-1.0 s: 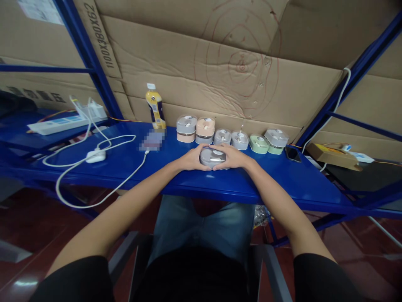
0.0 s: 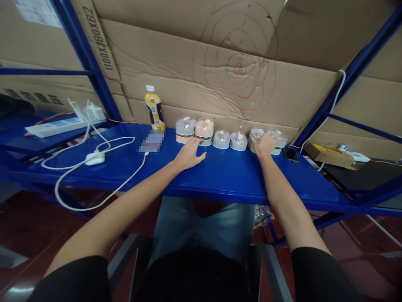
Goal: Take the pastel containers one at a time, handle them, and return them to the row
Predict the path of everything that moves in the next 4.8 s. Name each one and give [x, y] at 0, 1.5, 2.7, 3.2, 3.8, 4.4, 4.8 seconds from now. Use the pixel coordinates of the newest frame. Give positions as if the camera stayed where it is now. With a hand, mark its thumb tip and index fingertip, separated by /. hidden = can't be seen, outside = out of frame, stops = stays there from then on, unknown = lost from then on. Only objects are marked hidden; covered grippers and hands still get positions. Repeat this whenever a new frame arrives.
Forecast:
peach oval container with clear lid: [204, 128] [224, 140] [217, 158] [214, 150] [218, 156] [217, 157] [227, 138]
left hand: [206, 152]/[205, 143] [210, 149]/[224, 134] [213, 169]/[216, 148] [211, 158]/[212, 154] [215, 168]/[213, 142] [214, 170]/[214, 146] [209, 153]/[208, 136]
right hand: [252, 137]/[267, 133] [276, 126]/[278, 123] [227, 149]/[226, 137] [234, 139]/[236, 134] [219, 164]/[214, 146] [217, 170]/[211, 148] [229, 147]/[231, 131]

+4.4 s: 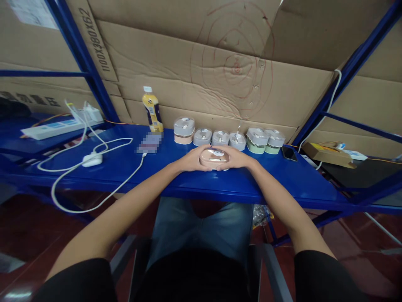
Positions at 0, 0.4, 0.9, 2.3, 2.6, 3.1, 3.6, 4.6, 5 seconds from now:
peach oval container with clear lid: [215, 158] [225, 138] [237, 132] stops
grey oval container with clear lid: [202, 137] [202, 137] [203, 138] [215, 156] [204, 147] [215, 156] [213, 157] [223, 131] [221, 131]
left hand: [212, 170]/[213, 147] [208, 153]/[206, 136] [208, 151]/[209, 141] [211, 165]/[212, 159] [202, 154]/[201, 150] [213, 170]/[212, 145] [213, 172]/[213, 146] [225, 128]/[213, 122] [194, 131]/[181, 120]
right hand: [216, 171]/[209, 148] [227, 147]/[229, 131] [226, 130]/[241, 127] [228, 147]/[230, 139] [228, 153]/[231, 145] [216, 163]/[213, 144] [210, 170]/[206, 149] [253, 124]/[242, 133] [249, 126]/[239, 134]

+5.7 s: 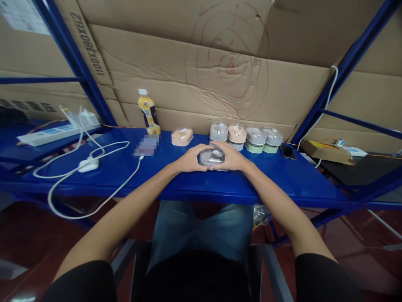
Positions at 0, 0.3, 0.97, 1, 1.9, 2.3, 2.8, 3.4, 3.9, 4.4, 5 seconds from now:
grey oval container with clear lid: [212, 157] [214, 160] [200, 147] [200, 147] [211, 159] [203, 158] [200, 141] stops
peach oval container with clear lid: [182, 136] [182, 136] [182, 136] [182, 136] [182, 136] [182, 136] [182, 136] [181, 138] [207, 164] [217, 160] [205, 148]
left hand: [209, 168]/[214, 148] [209, 171]/[212, 146] [197, 153]/[197, 147] [198, 153]/[198, 147] [211, 172]/[212, 148] [200, 168]/[198, 152] [199, 148]/[197, 139] [189, 142]/[183, 135] [208, 175]/[211, 156] [215, 167]/[217, 153] [204, 153]/[203, 148]
right hand: [209, 171]/[207, 143] [214, 162]/[213, 143] [228, 147]/[231, 139] [228, 147]/[231, 139] [211, 172]/[205, 151] [207, 165]/[206, 147] [214, 154]/[215, 149] [216, 153]/[216, 151] [205, 175]/[201, 149] [225, 150]/[226, 144] [229, 146]/[232, 141]

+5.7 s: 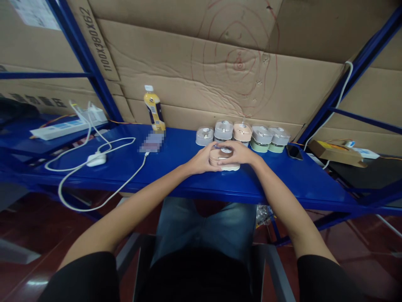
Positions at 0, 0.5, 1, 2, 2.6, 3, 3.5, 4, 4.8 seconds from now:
grey oval container with clear lid: [262, 134] [262, 134] [262, 134] [262, 134] [242, 131] stops
grey oval container with clear lid: [205, 136] [205, 136] [205, 136] [205, 136] [190, 138] [186, 139] stops
peach oval container with clear lid: [222, 156] [223, 158] [222, 159] [206, 128] [187, 125] stops
peach oval container with clear lid: [242, 131] [242, 131] [242, 131] [242, 131] [223, 129] stops
grey oval container with clear lid: [224, 129] [224, 129] [224, 129] [224, 129] [205, 126] stops
grey oval container with clear lid: [223, 142] [223, 142] [223, 142] [223, 142] [206, 139] stops
grey oval container with clear lid: [242, 143] [242, 143] [242, 143] [242, 143] [222, 141] stops
green oval container with clear lid: [259, 147] [259, 147] [259, 147] [259, 147] [241, 144] stops
grey oval container with clear lid: [280, 135] [280, 135] [280, 135] hidden [258, 133] [261, 131] [220, 147] [220, 157] [199, 147]
green oval container with clear lid: [276, 148] [276, 148] [276, 148] hidden [257, 145] [256, 142] stops
left hand: [222, 171]/[220, 142] [224, 172]/[223, 143] [219, 172]/[221, 145] [208, 123]/[198, 121] [187, 123]/[175, 120] [185, 121]/[175, 115] [215, 157]/[216, 137] [219, 171]/[218, 145] [198, 151]/[196, 148]

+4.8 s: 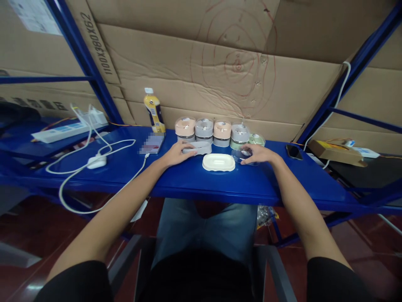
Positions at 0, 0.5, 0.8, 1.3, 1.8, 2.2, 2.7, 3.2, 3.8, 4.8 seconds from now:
grey oval container with clear lid: [199, 148] [219, 155] [219, 157] [219, 156] [244, 163] [275, 148] [273, 146] [271, 143] stops
green oval container with clear lid: [256, 140] [256, 140] [256, 140] [256, 140] [256, 140] [256, 140] [255, 142] [261, 161] [215, 158] [205, 148]
left hand: [198, 152]/[196, 149] [219, 169]/[216, 144] [220, 172]/[218, 143] [220, 170]/[216, 143] [216, 169]/[214, 147] [216, 167]/[214, 149] [216, 166]/[215, 150] [216, 167]/[215, 149] [216, 172]/[215, 145] [203, 154]/[202, 145]
right hand: [241, 163]/[239, 150] [219, 164]/[217, 145] [217, 168]/[213, 147] [217, 166]/[213, 147] [243, 173]/[247, 153] [267, 153]/[284, 148] [261, 151]/[259, 136] [254, 157]/[267, 151] [216, 165]/[215, 147] [232, 154]/[234, 140]

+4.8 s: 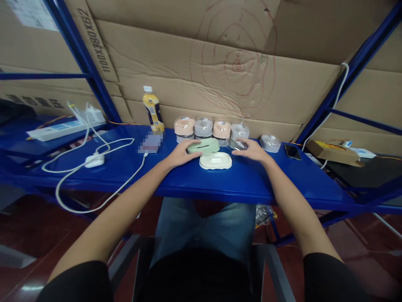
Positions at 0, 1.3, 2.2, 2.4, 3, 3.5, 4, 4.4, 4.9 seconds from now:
grey oval container with clear lid: [240, 131] [240, 131] [239, 131] [240, 132] [215, 158] [216, 160] [200, 147] [212, 152] [218, 157]
green oval container with clear lid: [205, 148] [246, 163] [255, 141] stops
left hand: [203, 154]/[201, 144] [216, 167]/[215, 148] [215, 166]/[215, 153] [216, 166]/[215, 153] [212, 168]/[212, 146] [214, 170]/[216, 152] [199, 152]/[198, 149] [211, 160]/[209, 144] [218, 171]/[213, 142]
right hand: [232, 154]/[233, 140] [245, 170]/[251, 154] [232, 137]/[244, 127] [234, 136]/[246, 129] [224, 172]/[214, 148] [224, 153]/[225, 138] [232, 160]/[231, 144] [232, 151]/[233, 136] [218, 169]/[212, 149]

